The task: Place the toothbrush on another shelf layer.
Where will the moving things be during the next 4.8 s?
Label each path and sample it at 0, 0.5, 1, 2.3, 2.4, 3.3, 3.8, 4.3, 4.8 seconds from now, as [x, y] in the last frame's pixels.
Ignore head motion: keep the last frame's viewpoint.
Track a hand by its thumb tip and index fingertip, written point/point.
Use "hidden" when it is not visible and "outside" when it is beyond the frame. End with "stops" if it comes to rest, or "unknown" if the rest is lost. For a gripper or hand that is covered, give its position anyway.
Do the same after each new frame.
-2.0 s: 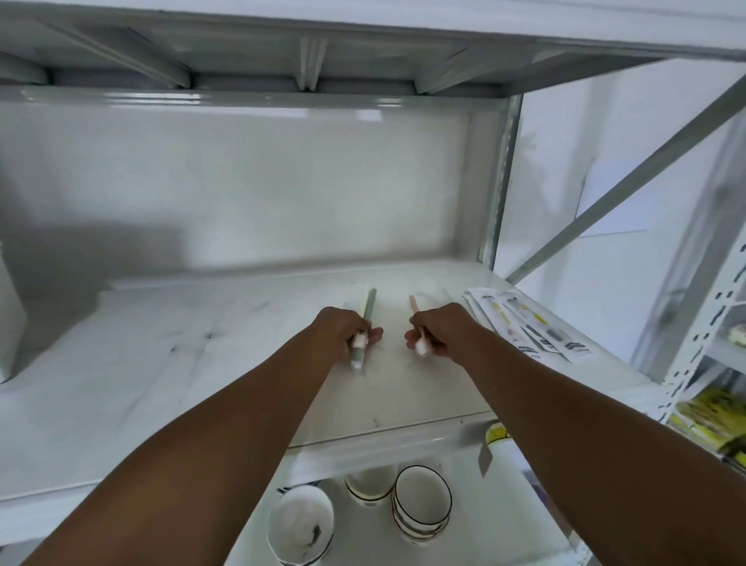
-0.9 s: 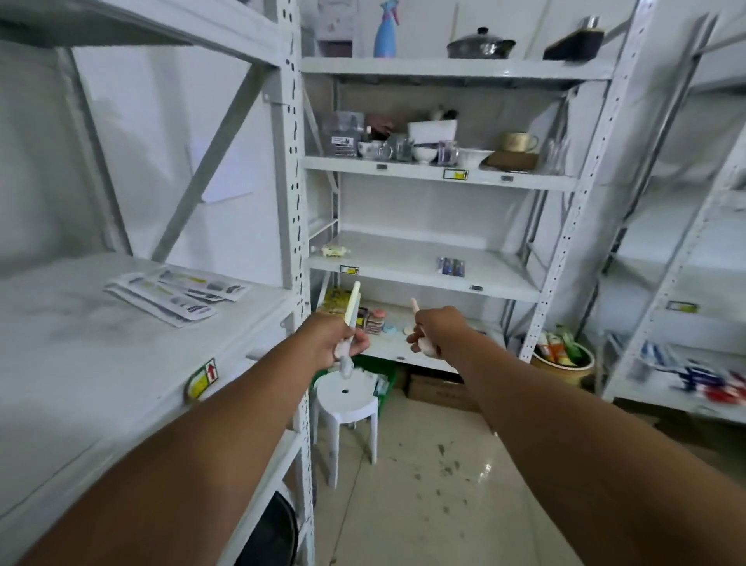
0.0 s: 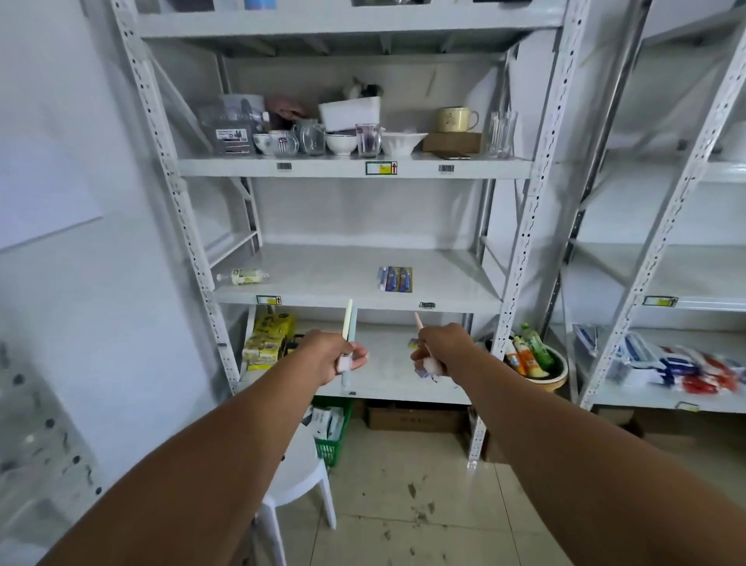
pale green and cream toothbrushes: [347, 341] [356, 290] [380, 270] [429, 275] stops
pink and grey toothbrushes: [424, 343] [419, 291] [429, 266] [443, 279] stops
left hand: [353, 353]/[357, 345] [360, 300]/[362, 296] [378, 278]/[383, 273] [432, 279]/[429, 283] stops
right hand: [423, 345]/[419, 350] [422, 295]/[418, 297] [429, 269]/[427, 272] [443, 280]/[444, 286] stops

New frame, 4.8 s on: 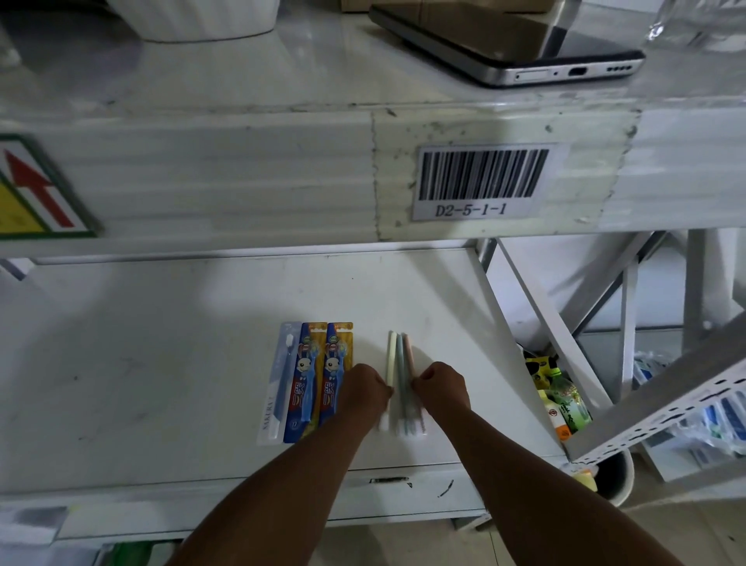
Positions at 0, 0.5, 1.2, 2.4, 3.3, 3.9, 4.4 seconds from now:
left hand: [395, 387]/[385, 390] [395, 385]/[387, 381] [367, 351]/[356, 342] outside unknown
right hand: [417, 382]/[420, 384] [419, 383]/[420, 384] [423, 346]/[434, 338] outside unknown

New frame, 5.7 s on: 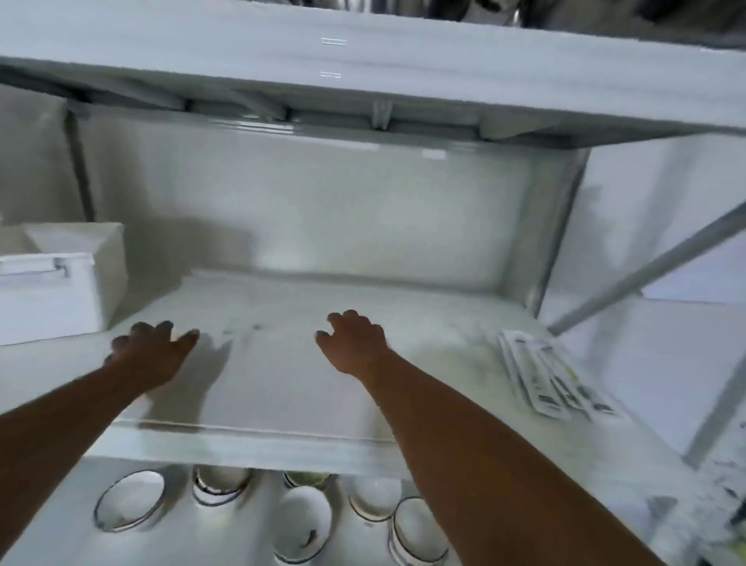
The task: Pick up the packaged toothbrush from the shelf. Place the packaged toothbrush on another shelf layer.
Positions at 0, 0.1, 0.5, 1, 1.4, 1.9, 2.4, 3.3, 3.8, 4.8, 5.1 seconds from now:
white packaged toothbrushes: [532, 373] [532, 373] [532, 373] [532, 373] [520, 380] [499, 358] [473, 351] [527, 383] outside outside outside
white packaged toothbrushes: [574, 379] [574, 379] [574, 379] [574, 379] [559, 367] [575, 368] [547, 372] [617, 422] outside hidden hidden
left hand: [191, 337]/[165, 342] [257, 328]/[233, 333] [452, 343]/[427, 351] [528, 357]/[502, 363] [548, 371]/[521, 362] [527, 357]/[510, 350] [495, 350]/[485, 342] [548, 374]/[545, 384] outside outside outside
right hand: [322, 332]/[332, 323] [383, 334]/[393, 326] [554, 367]/[568, 359] [558, 375]/[570, 377] [538, 365]/[547, 375] [566, 376]/[579, 376] [534, 379]/[546, 377] [594, 400]/[606, 437] outside unknown

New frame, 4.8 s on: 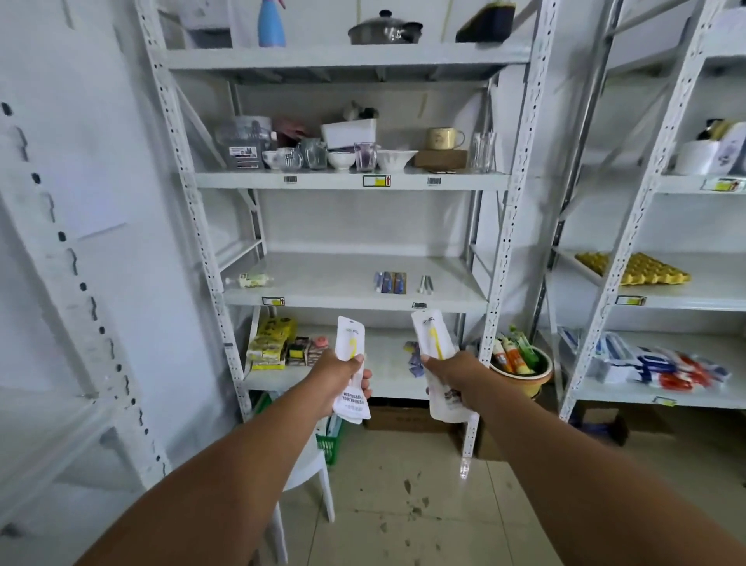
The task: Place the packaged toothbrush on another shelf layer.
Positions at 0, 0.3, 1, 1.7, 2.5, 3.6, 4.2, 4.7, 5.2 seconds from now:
white packaged toothbrushes: [350, 369] [359, 335] [362, 289] [379, 270] [345, 264] [332, 280] stops
white packaged toothbrushes: [439, 364] [440, 335] [413, 291] [426, 265] [374, 262] [345, 274] stops
left hand: [362, 360]/[361, 358] [370, 326]/[369, 328] [368, 282]/[368, 286] [384, 264]/[382, 270] [351, 262]/[350, 264] [332, 277]/[326, 277] [331, 276]/[326, 274] [331, 276]/[329, 277] [339, 274]/[330, 274]
right hand: [415, 355]/[435, 367] [423, 326]/[438, 337] [402, 282]/[415, 293] [415, 260]/[422, 273] [365, 259]/[371, 267] [350, 273]/[350, 275] [356, 277]/[362, 278] [355, 278]/[361, 277] [349, 280]/[359, 276]

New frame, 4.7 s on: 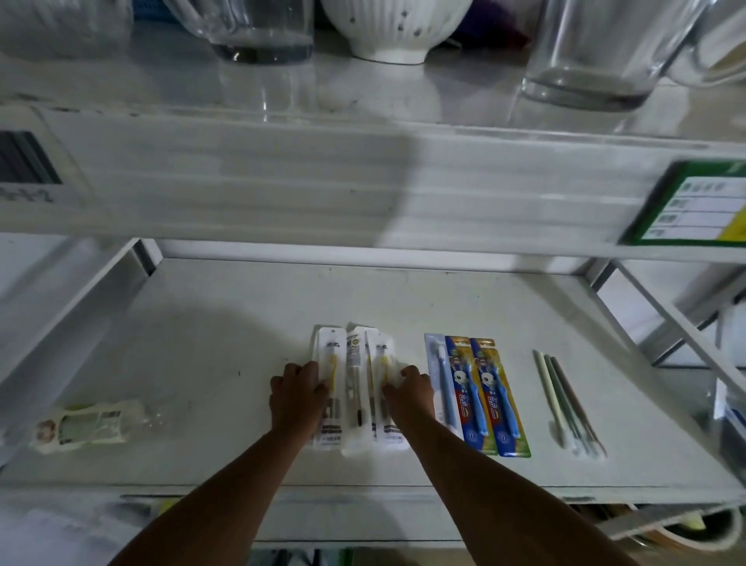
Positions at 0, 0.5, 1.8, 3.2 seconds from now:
white packaged toothbrushes: [373, 387] [371, 387] [380, 388] [388, 393]
left hand: [322, 384]/[317, 377] [345, 384]/[319, 370] [316, 392]/[305, 376] [342, 392]/[313, 364]
right hand: [386, 386]/[397, 373] [373, 401]/[393, 374] [382, 402]/[407, 380] [416, 390]/[427, 362]

